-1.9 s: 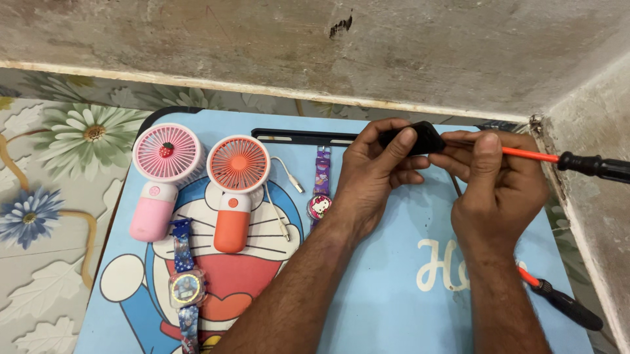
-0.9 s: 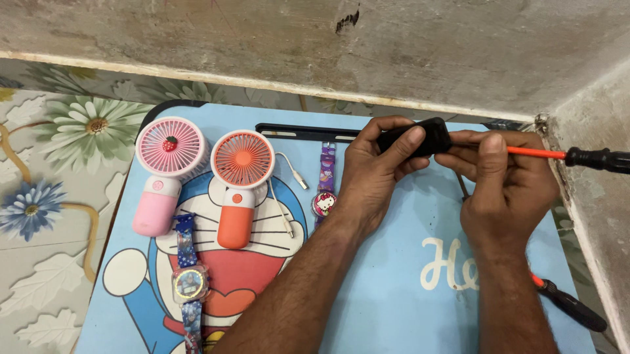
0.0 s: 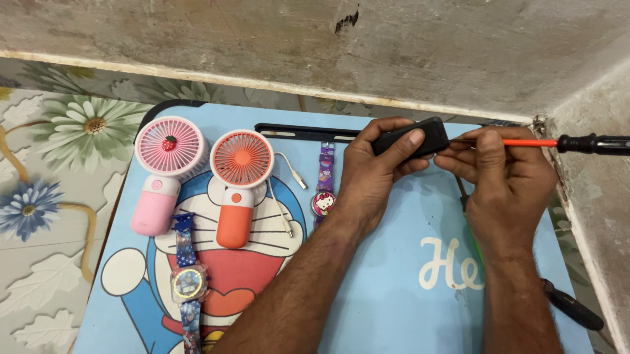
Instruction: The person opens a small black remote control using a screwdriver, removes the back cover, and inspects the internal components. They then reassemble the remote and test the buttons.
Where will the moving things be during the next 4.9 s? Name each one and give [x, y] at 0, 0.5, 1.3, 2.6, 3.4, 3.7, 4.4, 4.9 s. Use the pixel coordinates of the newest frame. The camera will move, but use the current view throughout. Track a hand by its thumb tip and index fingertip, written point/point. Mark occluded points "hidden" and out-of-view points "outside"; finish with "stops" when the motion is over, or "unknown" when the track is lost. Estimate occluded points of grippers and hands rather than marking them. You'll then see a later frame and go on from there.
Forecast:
screwdriver with orange shaft and black handle: [555, 144] [548, 135] [545, 148] [536, 155] [534, 164] [533, 168] [517, 175] [505, 177]
right hand: [490, 127]/[469, 136] [475, 131]/[460, 136] [473, 131]/[461, 133] [462, 133]/[457, 132] [465, 130]/[461, 133] [464, 131]/[461, 132] [455, 134]/[458, 139] [454, 136]/[453, 141]

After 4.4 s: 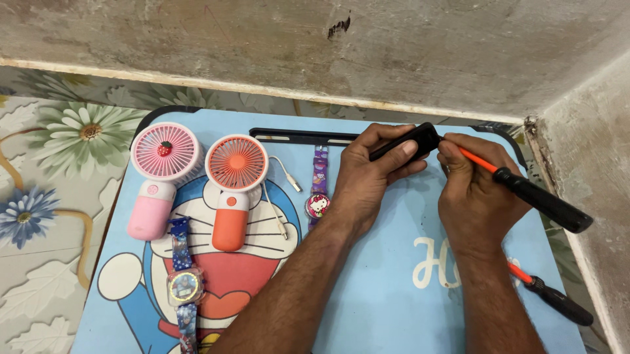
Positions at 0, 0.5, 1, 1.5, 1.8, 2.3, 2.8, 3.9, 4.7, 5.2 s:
small black remote with white keypad: [405, 146] [404, 146] [407, 148] [408, 148] [408, 150] [409, 151] [409, 146] [391, 151] [396, 147] [396, 145]
screwdriver with orange shaft and black handle: [507, 178] [495, 180] [553, 176] [495, 191] [495, 191] [527, 187] [513, 179] [474, 145] [470, 157] [470, 159]
left hand: [411, 145]/[413, 133] [410, 144]/[412, 133] [410, 143]/[412, 131] [411, 143]/[416, 129] [417, 146]/[420, 130] [417, 147]/[415, 137] [417, 147]/[409, 139] [381, 130]/[400, 127] [400, 142]/[412, 112] [395, 130]/[409, 113]
right hand: [446, 138]/[449, 143] [446, 140]/[444, 144] [501, 132]/[488, 126] [443, 148]/[452, 131] [441, 151]/[450, 132] [530, 145]/[477, 128] [494, 126]/[483, 146] [463, 144]/[486, 112] [450, 146]/[446, 135] [450, 149]/[445, 136]

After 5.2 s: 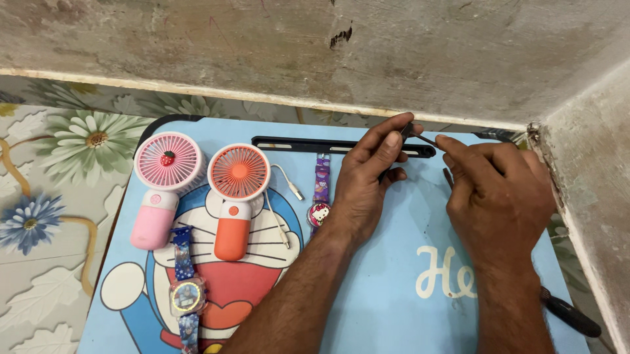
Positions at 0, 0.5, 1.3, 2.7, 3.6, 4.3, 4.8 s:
small black remote with white keypad: [397, 149] [400, 148] [402, 149] [407, 147] [402, 146] [411, 166] [409, 171]
screwdriver with orange shaft and black handle: [471, 163] [472, 166] [470, 172] [472, 176] [467, 168] [483, 171] [461, 176]
left hand: [395, 135]/[410, 118] [401, 141]/[411, 120] [405, 143]/[413, 123] [407, 142]/[420, 124] [401, 140]/[414, 122] [406, 135]/[427, 153] [410, 137]/[408, 167]
right hand: [450, 153]/[445, 140] [463, 155]/[447, 146] [459, 155]/[446, 151] [451, 161]/[443, 146] [455, 156]/[442, 147] [453, 137]/[432, 140] [440, 148]/[439, 164]

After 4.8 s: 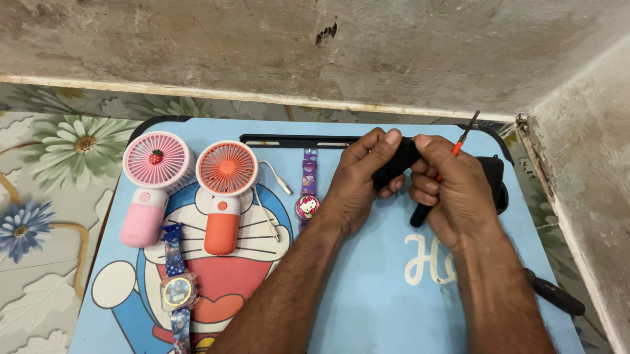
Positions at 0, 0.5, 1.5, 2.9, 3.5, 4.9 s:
small black remote with white keypad: [396, 163] [398, 158] [403, 146] [409, 147] [410, 140] [420, 148]
screwdriver with orange shaft and black handle: [446, 167] [444, 171] [469, 168] [475, 164] [469, 161] [461, 169]
left hand: [394, 130]/[394, 160] [385, 125]/[408, 150] [384, 131]/[410, 136] [396, 135]/[412, 135] [404, 147]/[405, 122] [409, 148]/[416, 139]
right hand: [425, 140]/[425, 156] [440, 137]/[416, 144] [427, 153]/[427, 140] [438, 143]/[431, 134] [442, 146]/[434, 131] [405, 164]/[425, 120]

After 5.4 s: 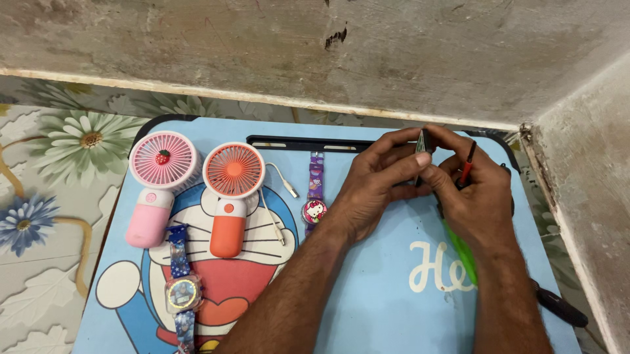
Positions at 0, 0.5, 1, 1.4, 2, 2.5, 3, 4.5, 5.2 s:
small black remote with white keypad: [421, 157] [422, 159] [409, 147] [401, 141] [400, 144] [399, 150] [401, 149] [421, 158] [430, 161]
screwdriver with orange shaft and black handle: [463, 179] [466, 179] [470, 173] [474, 169] [470, 162] [469, 165] [477, 182] [489, 178] [494, 173]
green-handled screwdriver: [453, 234] [413, 242] [398, 244] [398, 244] [418, 248] [405, 242] stops
left hand: [422, 158]/[421, 135] [416, 152]/[425, 136] [407, 150]/[402, 130] [397, 144]/[392, 127] [397, 145]/[396, 129] [419, 157]/[411, 138] [412, 157]/[411, 137] [421, 165]/[422, 146] [412, 152]/[429, 144]
right hand: [419, 167]/[431, 131] [423, 167]/[431, 132] [470, 143]/[450, 130] [449, 145]/[437, 146] [440, 150]/[426, 159] [429, 157]/[428, 157] [433, 159]/[441, 140] [446, 145]/[453, 142] [458, 139]/[461, 143]

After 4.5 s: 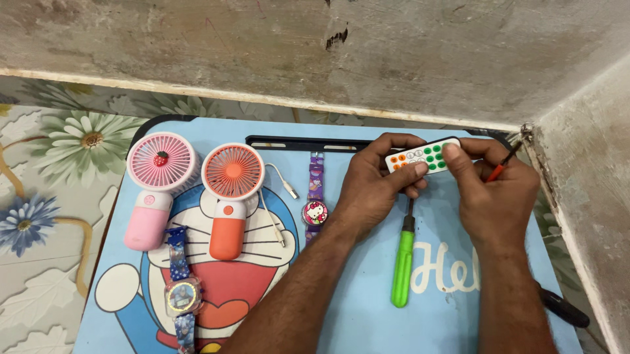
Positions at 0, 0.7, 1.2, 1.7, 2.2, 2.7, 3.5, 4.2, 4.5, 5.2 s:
small black remote with white keypad: [423, 158] [432, 162] [437, 164] [422, 146] [425, 148] [424, 146] [425, 144] [427, 148] [430, 149] [434, 144]
left hand: [423, 166]/[424, 147] [414, 153]/[431, 144] [418, 158]/[434, 150] [412, 155]/[415, 133] [414, 158]/[419, 137] [414, 160]/[416, 129] [420, 167]/[412, 127] [412, 157]/[406, 124] [411, 155]/[410, 132] [409, 150]/[415, 140]
right hand: [448, 145]/[455, 142] [460, 140]/[463, 143] [475, 133]/[465, 153] [462, 149]/[462, 133] [454, 148]/[461, 136] [463, 141]/[459, 130] [440, 157]/[456, 124] [439, 158]/[453, 133] [445, 156]/[454, 135] [452, 149]/[460, 127]

